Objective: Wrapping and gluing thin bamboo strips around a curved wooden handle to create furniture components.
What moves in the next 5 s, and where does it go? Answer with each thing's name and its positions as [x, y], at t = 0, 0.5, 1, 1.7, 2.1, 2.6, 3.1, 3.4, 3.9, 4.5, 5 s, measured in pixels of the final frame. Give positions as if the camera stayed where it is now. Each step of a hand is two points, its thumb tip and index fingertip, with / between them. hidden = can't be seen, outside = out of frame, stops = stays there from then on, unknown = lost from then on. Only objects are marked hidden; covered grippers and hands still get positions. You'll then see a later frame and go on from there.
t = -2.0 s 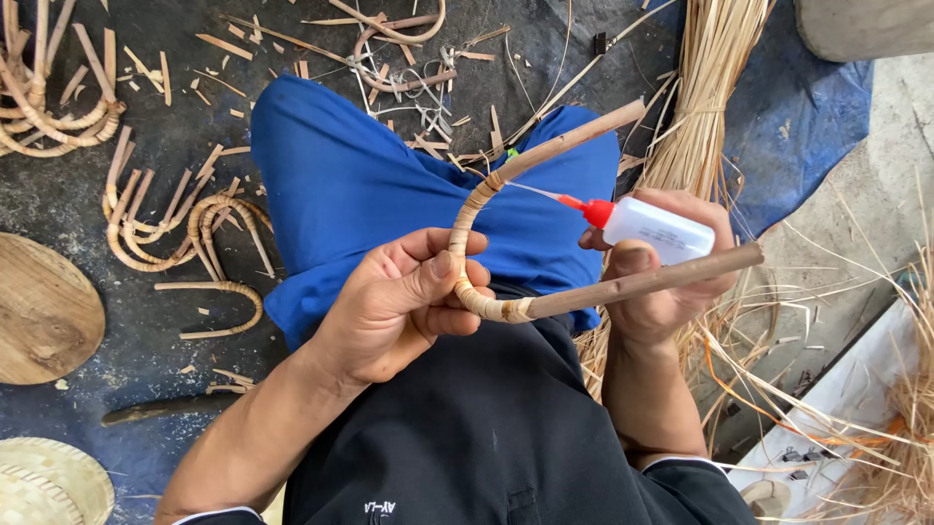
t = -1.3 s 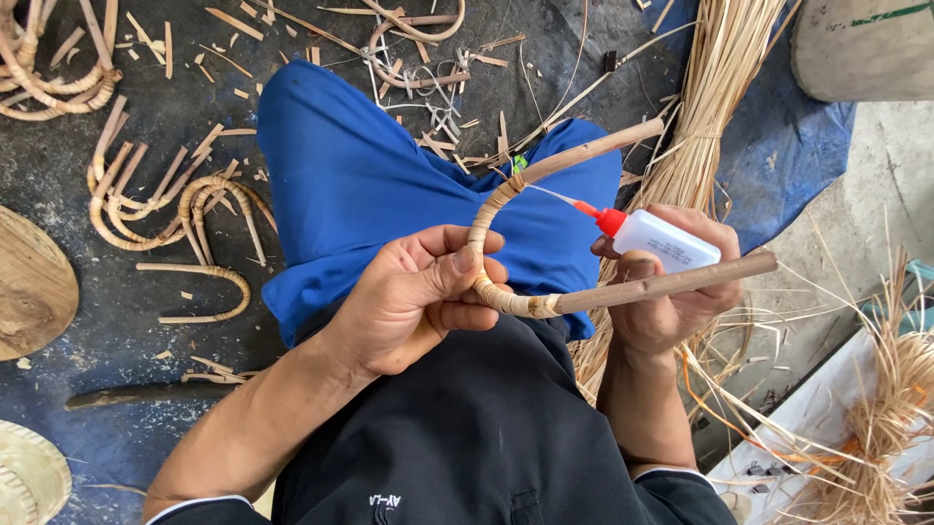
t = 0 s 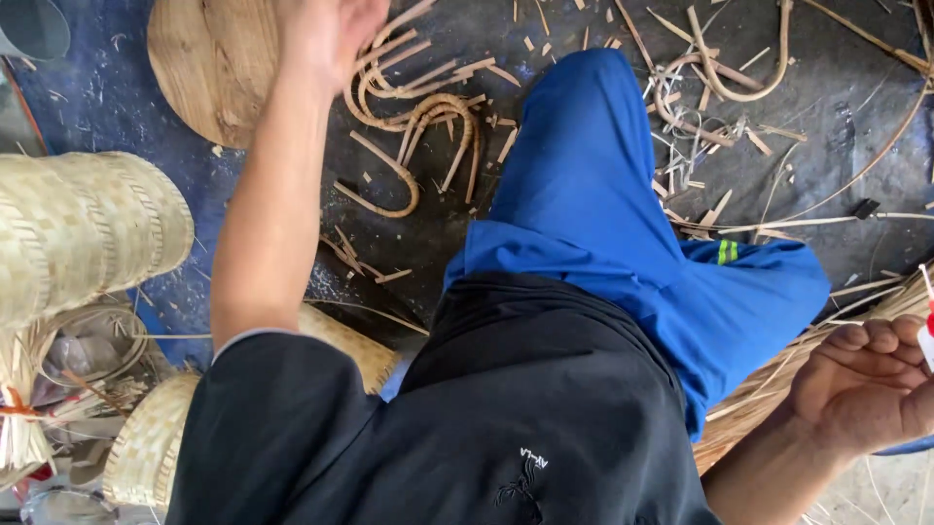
white glue bottle with red cap: [928, 335] outside outside outside outside outside [896, 453] [894, 449] [881, 451] [901, 458] outside
U-shaped wrapped wooden handle: [406, 209] [403, 190] [462, 131] [731, 283] [732, 236] [745, 287] [738, 288] [734, 287] [724, 284] [723, 285] [708, 276]
right hand: outside/[892, 357] outside/[895, 347] outside/[913, 356] outside outside outside [868, 457]/[894, 416] [864, 450]/[895, 413] [843, 442]/[888, 418] [875, 460]/[911, 421] outside

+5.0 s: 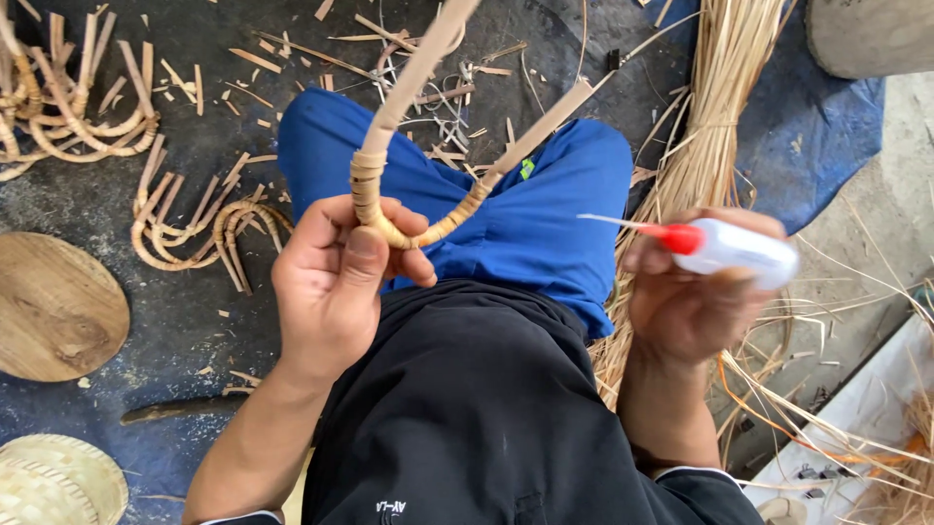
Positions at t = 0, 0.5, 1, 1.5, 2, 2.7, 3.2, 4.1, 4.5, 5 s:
white glue bottle with red cap: [731, 251] [655, 253] [653, 255] [647, 246] [691, 174] [687, 161] [711, 153] [673, 287] [650, 281] [645, 282]
U-shaped wrapped wooden handle: [401, 239] [416, 268] [430, 269] [426, 259] [305, 190] hidden hidden hidden hidden hidden
U-shaped wrapped wooden handle: [229, 209] [229, 209] [229, 209] [229, 209] [229, 209] [240, 203] [86, 202] [413, 236] [405, 243] [401, 244]
left hand: [370, 232]/[390, 218] [410, 297]/[415, 258] [428, 299]/[425, 267] [425, 291]/[424, 257] [327, 209]/[307, 193] [231, 213]/[241, 201] [102, 193]/[87, 179] [388, 223]/[393, 204] [391, 230]/[390, 209] [386, 232]/[386, 210]
right hand: [757, 278]/[719, 230] [644, 272]/[648, 222] [635, 272]/[646, 225] [625, 264]/[641, 217] [712, 207]/[677, 194] [716, 198]/[669, 185] [743, 190]/[690, 175] [664, 313]/[666, 251] [626, 299]/[642, 247] [615, 294]/[643, 249]

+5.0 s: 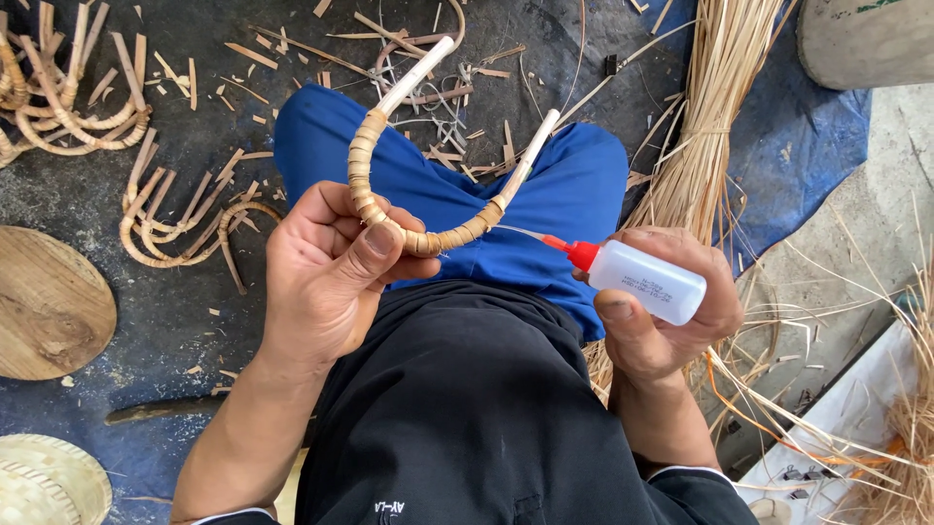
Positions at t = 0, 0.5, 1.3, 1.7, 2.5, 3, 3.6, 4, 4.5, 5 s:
white glue bottle with red cap: [642, 280] [639, 284] [677, 284] [683, 270] [679, 242] [656, 248] [659, 253] [713, 192] [706, 175] [686, 149]
U-shaped wrapped wooden handle: [397, 238] [396, 235] [422, 246] [438, 254] [457, 284] [453, 284] [460, 281] [460, 242] hidden hidden
U-shaped wrapped wooden handle: hidden hidden hidden hidden [127, 255] [127, 255] [127, 255] [127, 255] [127, 255] [150, 263]
left hand: [382, 226]/[381, 204] [383, 225]/[382, 204] [407, 235]/[408, 213] [445, 270]/[433, 241] [441, 271]/[469, 265] [439, 269]/[467, 263] [444, 266]/[472, 260] [442, 237]/[469, 234] [41, 160]/[37, 163] [152, 260]/[146, 257]
right hand: [612, 291]/[640, 247] [603, 296]/[640, 251] [650, 308]/[663, 243] [687, 307]/[675, 235] [684, 269]/[672, 218] [630, 264]/[658, 219] [633, 268]/[674, 223] [736, 222]/[693, 196] [732, 198]/[684, 203] [718, 174]/[676, 183]

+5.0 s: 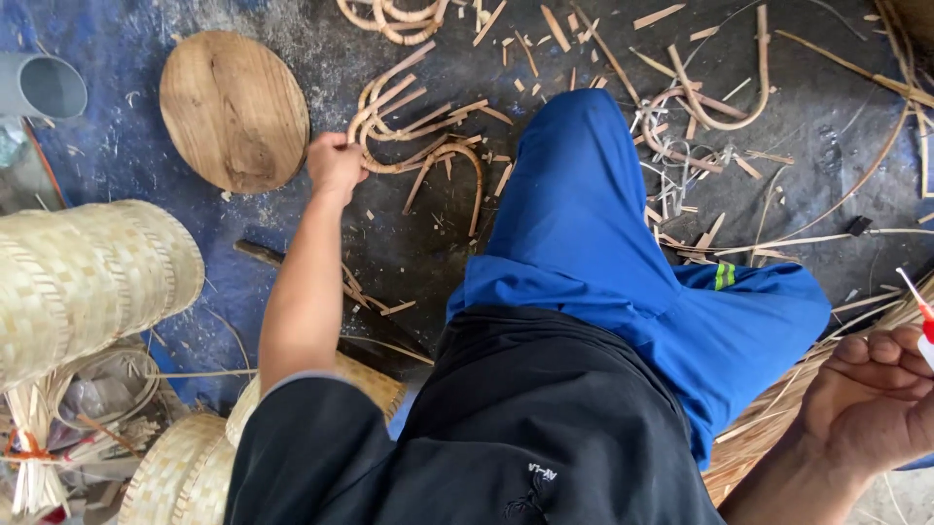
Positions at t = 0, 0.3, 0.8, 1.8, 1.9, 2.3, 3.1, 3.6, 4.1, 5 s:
white glue bottle with red cap: [928, 341] [932, 347] outside outside outside outside [919, 496] outside outside outside
U-shaped wrapped wooden handle: [358, 149] [329, 117] [691, 289] [690, 300] [688, 299] [685, 297] [678, 296] [683, 314] [677, 361] [678, 362]
left hand: [358, 146]/[354, 141] [334, 116]/[329, 110] [715, 309]/[694, 262] [688, 273]/[693, 281] [689, 276]/[693, 279] [692, 277]/[693, 276] [688, 280]/[689, 277] [692, 294]/[695, 278] [708, 342]/[724, 345] [705, 340]/[727, 347]
right hand: outside/[894, 365] outside/[890, 364] outside outside outside [920, 496]/outside [883, 479]/[931, 458] outside outside [927, 461]/outside

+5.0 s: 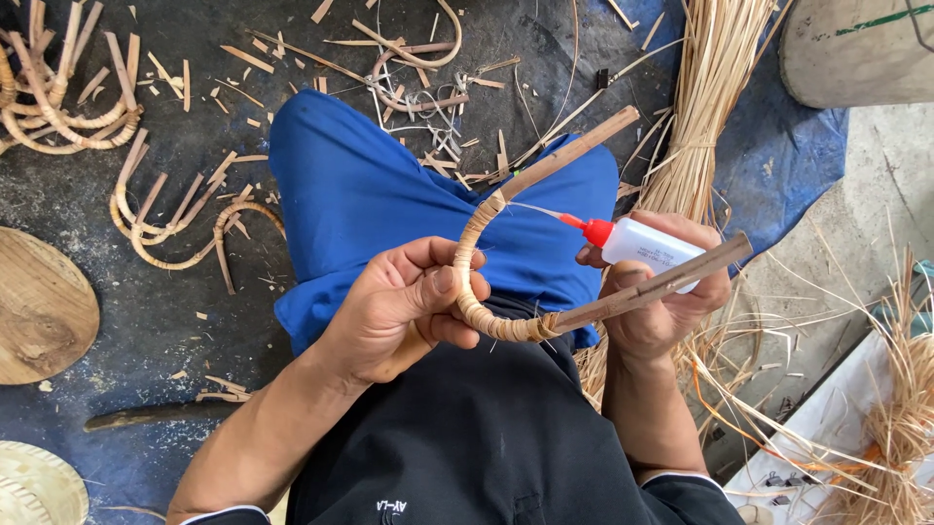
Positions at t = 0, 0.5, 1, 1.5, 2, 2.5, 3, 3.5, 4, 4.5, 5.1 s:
white glue bottle with red cap: [649, 249] [639, 240] [686, 166] [688, 179] [682, 150] [707, 210] [671, 272] [639, 271] [635, 272] [630, 278] [792, 227]
U-shaped wrapped wooden handle: [464, 292] [459, 284] [345, 162] hidden hidden hidden hidden hidden hidden hidden hidden
U-shaped wrapped wooden handle: [152, 260] [152, 260] [152, 260] [161, 253] [115, 257] [316, 186] [403, 222] [400, 235] [397, 234] [394, 233] [430, 256]
left hand: [444, 267]/[478, 258] [439, 262]/[472, 254] [320, 162]/[338, 149] [178, 248]/[144, 252] [108, 248]/[98, 247] [269, 168]/[284, 163] [379, 203]/[386, 189] [384, 223]/[379, 203] [386, 226]/[378, 204] [385, 226]/[377, 204] [401, 232]/[418, 223]
right hand: [632, 266]/[649, 218] [618, 255]/[638, 208] [710, 201]/[659, 189] [708, 209]/[665, 199] [713, 185]/[661, 177] [735, 233]/[690, 203] [663, 297]/[657, 242] [615, 287]/[633, 237] [602, 285]/[633, 239] [595, 287]/[634, 245] [825, 269]/[762, 225]

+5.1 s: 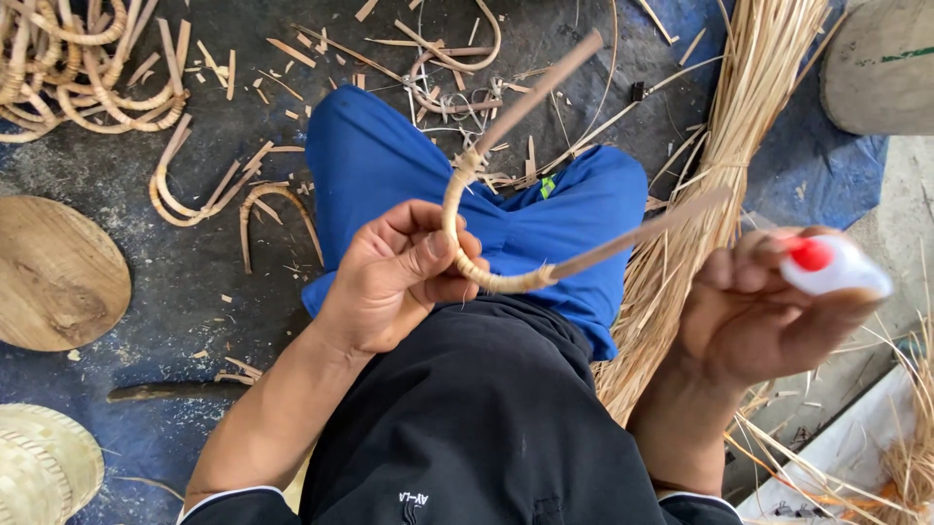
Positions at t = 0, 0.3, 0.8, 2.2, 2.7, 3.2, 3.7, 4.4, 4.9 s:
white glue bottle with red cap: [833, 265] [751, 252] [694, 263] [730, 228] [737, 189] [746, 188] [729, 185] [701, 274] [668, 279]
U-shaped wrapped wooden handle: [460, 260] [488, 285] [499, 296] [522, 259] hidden hidden hidden hidden hidden
U-shaped wrapped wooden handle: [169, 204] [169, 204] [169, 204] [169, 204] [170, 184] [171, 167] [177, 158] [445, 202] [450, 230]
U-shaped wrapped wooden handle: [175, 222] [175, 222] [175, 222] [175, 222] [175, 222] [175, 222] [209, 85] [317, 30] [317, 30]
left hand: [438, 233]/[455, 226] [475, 261]/[491, 253] [488, 269]/[504, 264] [502, 246]/[515, 233] [97, 98]/[113, 95] [189, 179]/[175, 180] [177, 137]/[169, 135] [444, 206]/[433, 182] [462, 247]/[443, 209]
right hand: [865, 311]/[802, 260] [784, 280]/[738, 234] [680, 278]/[688, 232] [715, 239]/[699, 207] [765, 220]/[712, 214] [771, 220]/[720, 216] [762, 209]/[703, 205] [706, 298]/[689, 241] [647, 289]/[663, 248]

